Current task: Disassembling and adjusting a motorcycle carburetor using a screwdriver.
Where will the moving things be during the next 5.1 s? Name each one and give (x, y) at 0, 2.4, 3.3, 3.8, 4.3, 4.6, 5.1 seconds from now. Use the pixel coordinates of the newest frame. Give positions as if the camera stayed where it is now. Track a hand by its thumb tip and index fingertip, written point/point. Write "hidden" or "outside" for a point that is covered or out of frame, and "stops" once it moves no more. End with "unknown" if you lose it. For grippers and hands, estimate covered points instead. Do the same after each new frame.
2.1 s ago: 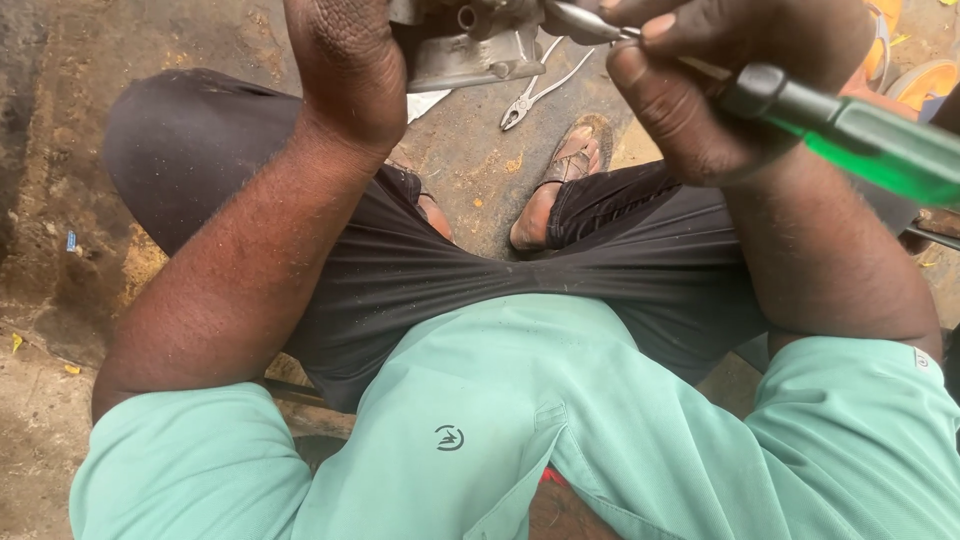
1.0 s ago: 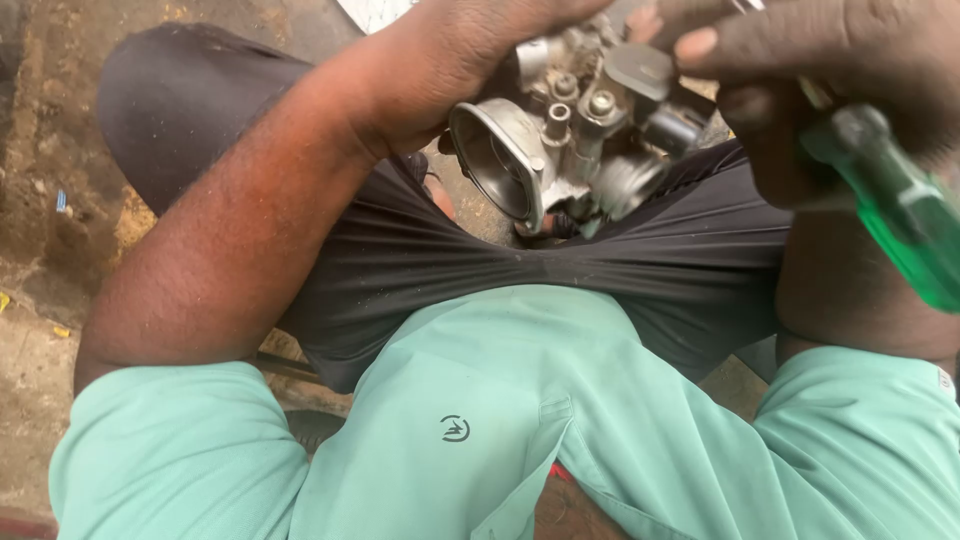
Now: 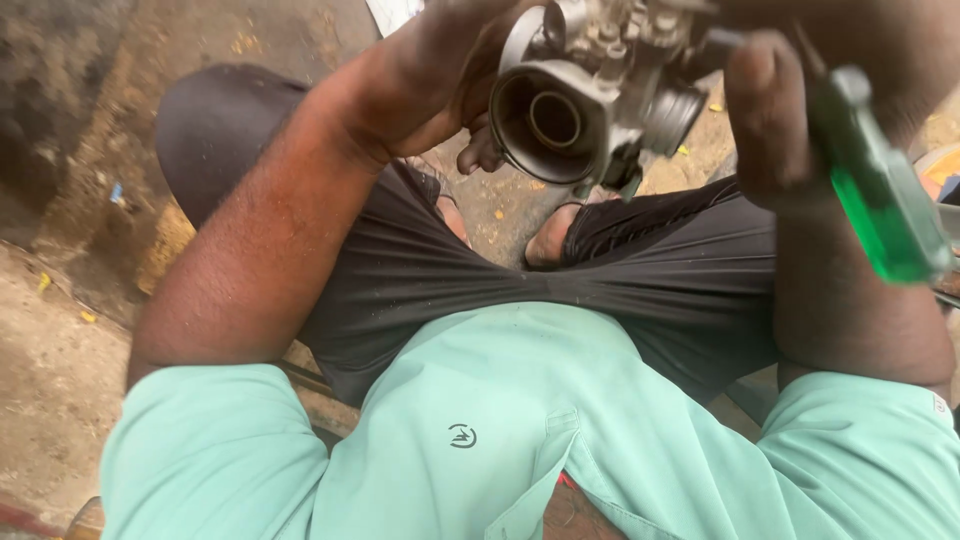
metal carburetor body: (600, 83) (536, 81) (542, 82) (546, 80) (547, 82) (540, 86) (537, 96)
large green-handled flat screwdriver: (843, 108) hidden (729, 73) (728, 86) (727, 98) (709, 136) (695, 161)
left hand: (499, 2)/(587, 75) (547, 70)/(554, 59) (557, 59)/(546, 71) (552, 56)/(552, 54) (562, 57)/(562, 62) (513, 44)/(513, 62) (521, 58)/(519, 67)

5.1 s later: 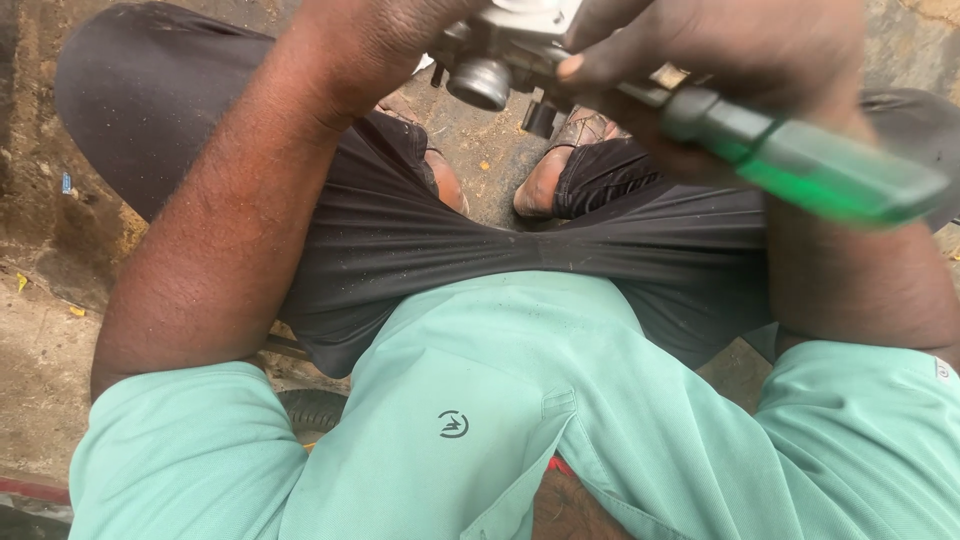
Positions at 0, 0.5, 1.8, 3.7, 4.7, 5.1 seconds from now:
metal carburetor body: (507, 36) (506, 37) (488, 24) hidden (482, 22) outside
large green-handled flat screwdriver: (698, 114) (686, 146) (645, 124) (681, 107) (668, 111) (680, 98)
right hand: (595, 75)/(590, 65) (570, 75)/(562, 80) (541, 67)/(556, 67) (564, 76)/(578, 60) (526, 57)/(537, 71) (567, 47)/(575, 63)

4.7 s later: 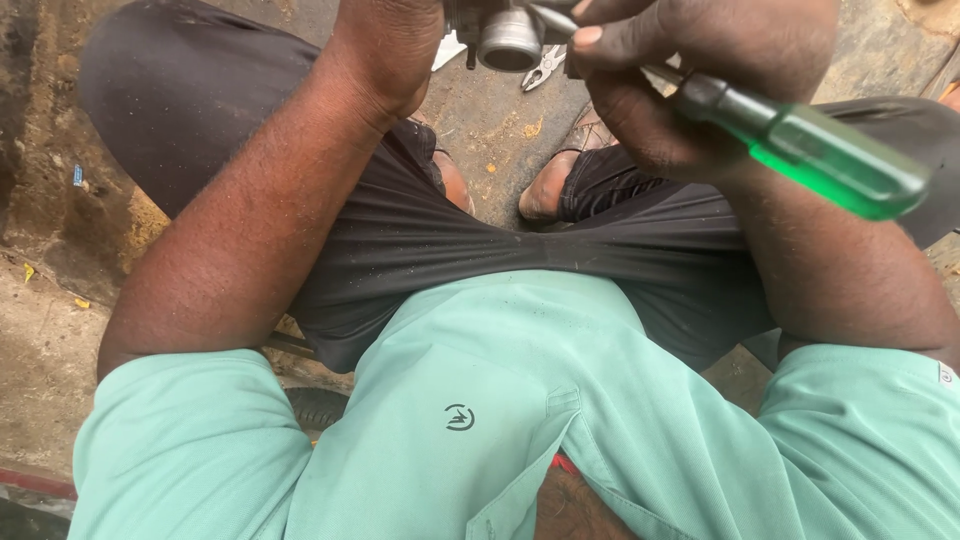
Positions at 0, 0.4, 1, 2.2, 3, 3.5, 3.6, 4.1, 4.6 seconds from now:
metal carburetor body: (507, 15) outside outside outside outside outside (510, 2) (610, 140) (584, 69)
large green-handled flat screwdriver: (705, 99) (716, 88) (664, 58) (721, 37) (707, 85) (694, 91) (721, 72) (775, 208) (906, 75)
right hand: (562, 41)/(573, 54) (602, 34)/(611, 49) (554, 48)/(589, 23) (585, 11)/(601, 28) (578, 49)/(598, 61) (568, 49)/(599, 66) (580, 51)/(614, 58) (751, 166)/(709, 159) (727, 110)/(733, 86)

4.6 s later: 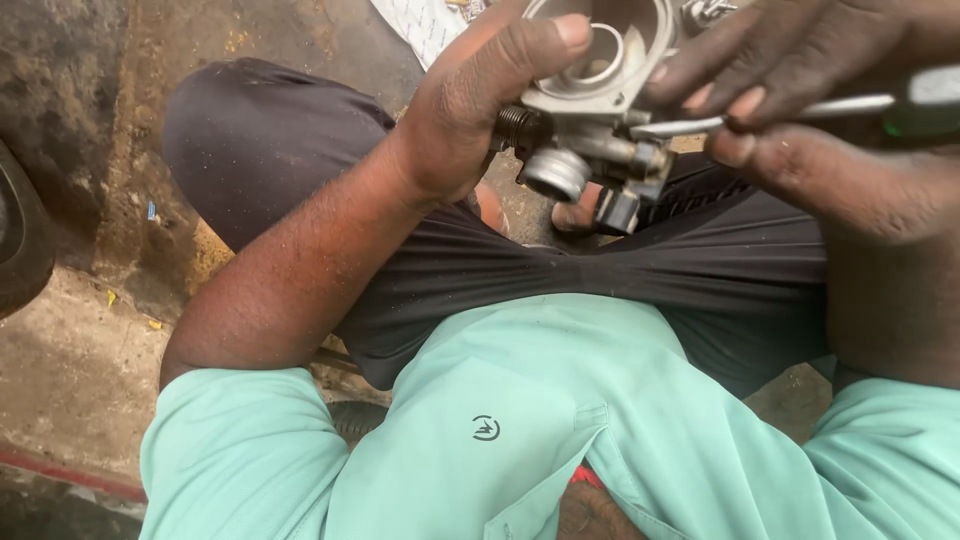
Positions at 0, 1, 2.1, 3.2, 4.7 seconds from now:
metal carburetor body: (593, 102) (586, 106) (574, 88) (581, 85) (572, 100)
large green-handled flat screwdriver: (907, 105) (857, 114) (803, 107) (753, 130) (777, 100)
left hand: (556, 42)/(606, 38) (566, 63)/(616, 26) (546, 21)/(593, 43) (545, 20)/(584, 36) (545, 34)/(587, 53)
right hand: (732, 138)/(736, 117) (689, 146)/(714, 117) (647, 103)/(669, 79) (633, 129)/(639, 105) (663, 112)/(686, 98)

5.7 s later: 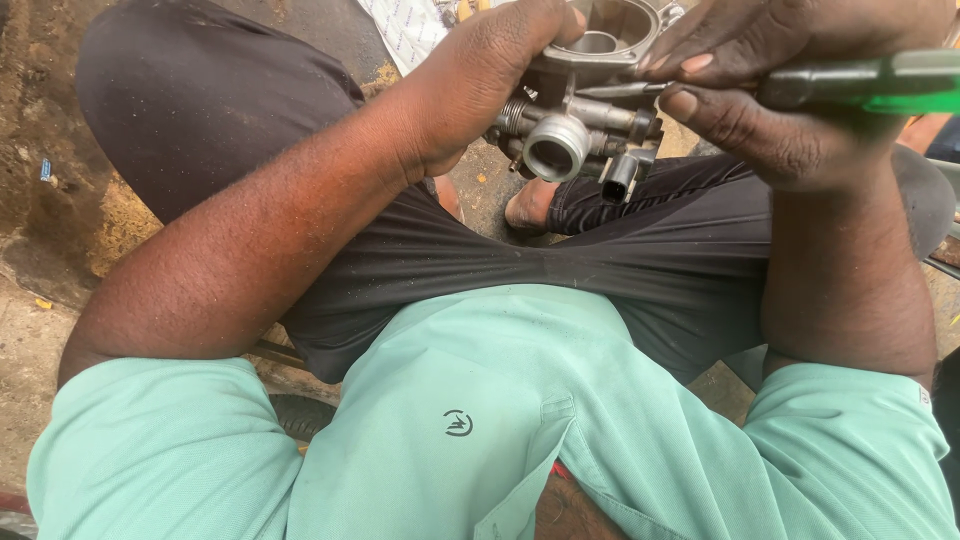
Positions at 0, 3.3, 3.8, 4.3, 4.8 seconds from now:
metal carburetor body: (582, 85) (610, 120) (598, 131) (599, 143) (592, 146)
large green-handled flat screwdriver: (787, 85) hidden (825, 267) (817, 259) (804, 275)
left hand: (566, 21)/(585, 43) (579, 74)/outside (571, 90)/(612, 12) (580, 101)/(630, 44) (587, 97)/(622, 64)

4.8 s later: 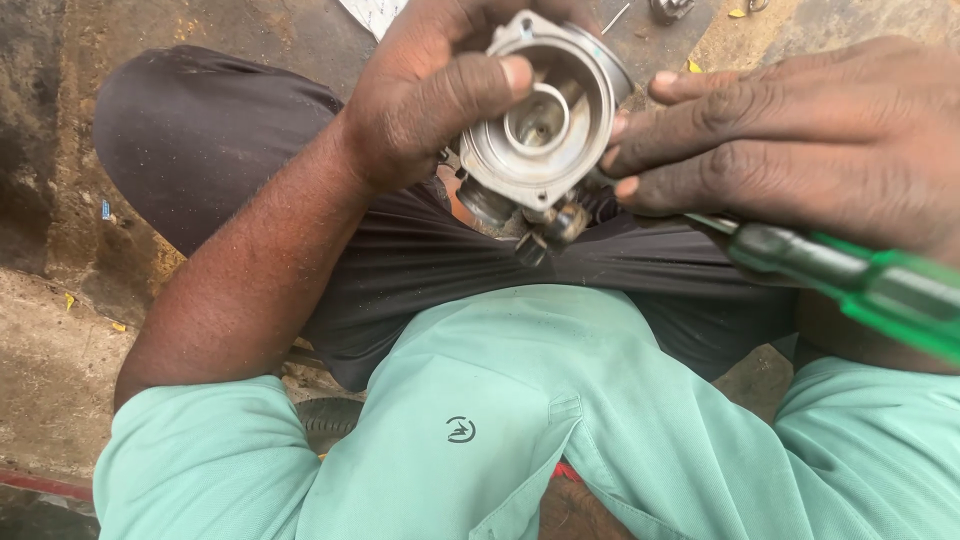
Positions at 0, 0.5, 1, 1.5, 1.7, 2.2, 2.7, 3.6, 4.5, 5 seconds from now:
metal carburetor body: (537, 132) (530, 113) (524, 107) (524, 106) (519, 99) (511, 93) (516, 91) (516, 106) (506, 91) (499, 97)
large green-handled flat screwdriver: (762, 246) (785, 187) (741, 239) (713, 223) (733, 188) (689, 213) (685, 217) (763, 178) (712, 208) (720, 232)
left hand: (512, 85)/(561, 40) (490, 42)/(533, 31) (483, 26)/(503, 70) (483, 39)/(510, 69) (480, 33)/(503, 73) (478, 29)/(500, 61) (485, 32)/(505, 73) (478, 36)/(500, 64) (462, 17)/(487, 39) (457, 59)/(488, 44)
right hand: (695, 224)/(640, 188) (656, 169)/(645, 148) (660, 198)/(632, 162) (614, 173)/(613, 142) (609, 153)/(616, 139) (599, 157)/(602, 132) (600, 162)/(604, 141) (627, 161)/(623, 151) (568, 147)/(618, 137) (588, 178)/(614, 157)

